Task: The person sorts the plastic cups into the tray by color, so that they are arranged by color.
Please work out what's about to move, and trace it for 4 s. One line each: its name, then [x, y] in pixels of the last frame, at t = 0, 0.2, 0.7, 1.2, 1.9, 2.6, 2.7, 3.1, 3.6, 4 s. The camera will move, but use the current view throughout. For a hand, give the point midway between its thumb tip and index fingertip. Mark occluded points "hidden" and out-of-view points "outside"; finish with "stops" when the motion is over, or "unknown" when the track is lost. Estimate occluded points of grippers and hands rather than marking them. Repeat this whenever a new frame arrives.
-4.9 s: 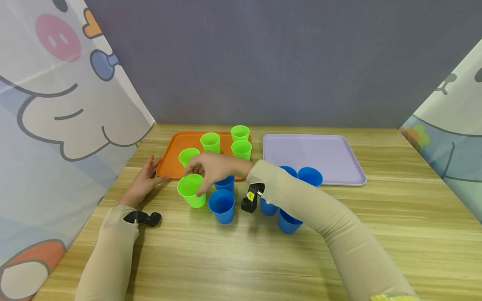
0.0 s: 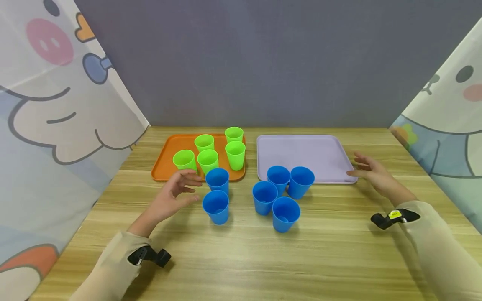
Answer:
blue plastic cup: [216, 207] [216, 207] [217, 207] [217, 208] [219, 208] [230, 179] [233, 173] [242, 155] [254, 137] [260, 127]
left hand: [195, 187] [203, 197] [210, 206] [212, 208] [214, 208] [226, 178] [228, 172] [238, 150] [251, 129] [259, 118]
right hand: [356, 163] [355, 168] [357, 174] stops

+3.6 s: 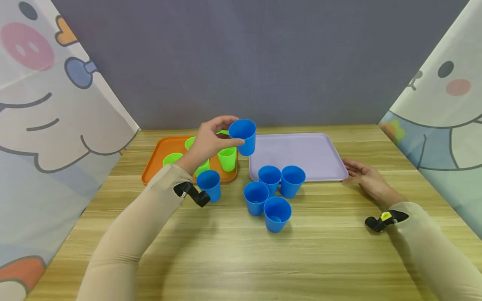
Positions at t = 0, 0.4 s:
blue plastic cup: [243, 137] [250, 127]
left hand: [240, 130] [248, 118]

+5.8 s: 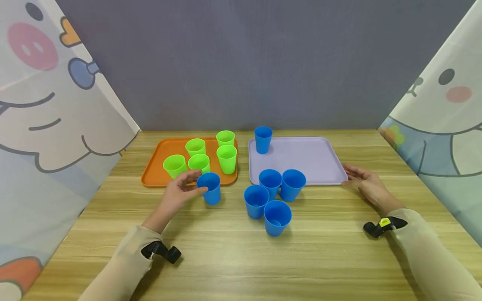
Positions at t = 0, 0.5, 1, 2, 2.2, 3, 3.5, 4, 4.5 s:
blue plastic cup: [209, 188] [210, 189] [210, 189] [240, 157] [247, 152] [266, 147] [272, 148] [276, 146] [282, 150]
left hand: [200, 181] [206, 187] [206, 186] [240, 152] [248, 147] [267, 141] [274, 142] [278, 140] [283, 143]

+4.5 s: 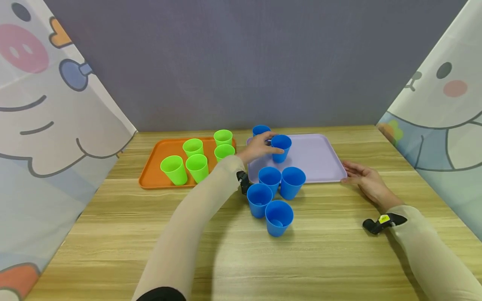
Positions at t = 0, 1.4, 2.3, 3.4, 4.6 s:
left hand: [282, 141] [278, 139] [273, 159] [273, 177] [277, 184]

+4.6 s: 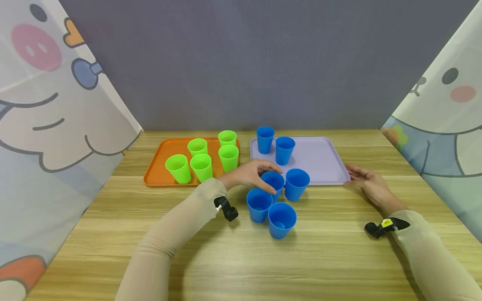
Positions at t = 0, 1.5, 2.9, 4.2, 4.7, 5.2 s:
blue plastic cup: [273, 185] [264, 157] [264, 153] stops
left hand: [280, 184] [270, 148] [268, 142] [269, 138] [272, 164] [265, 189]

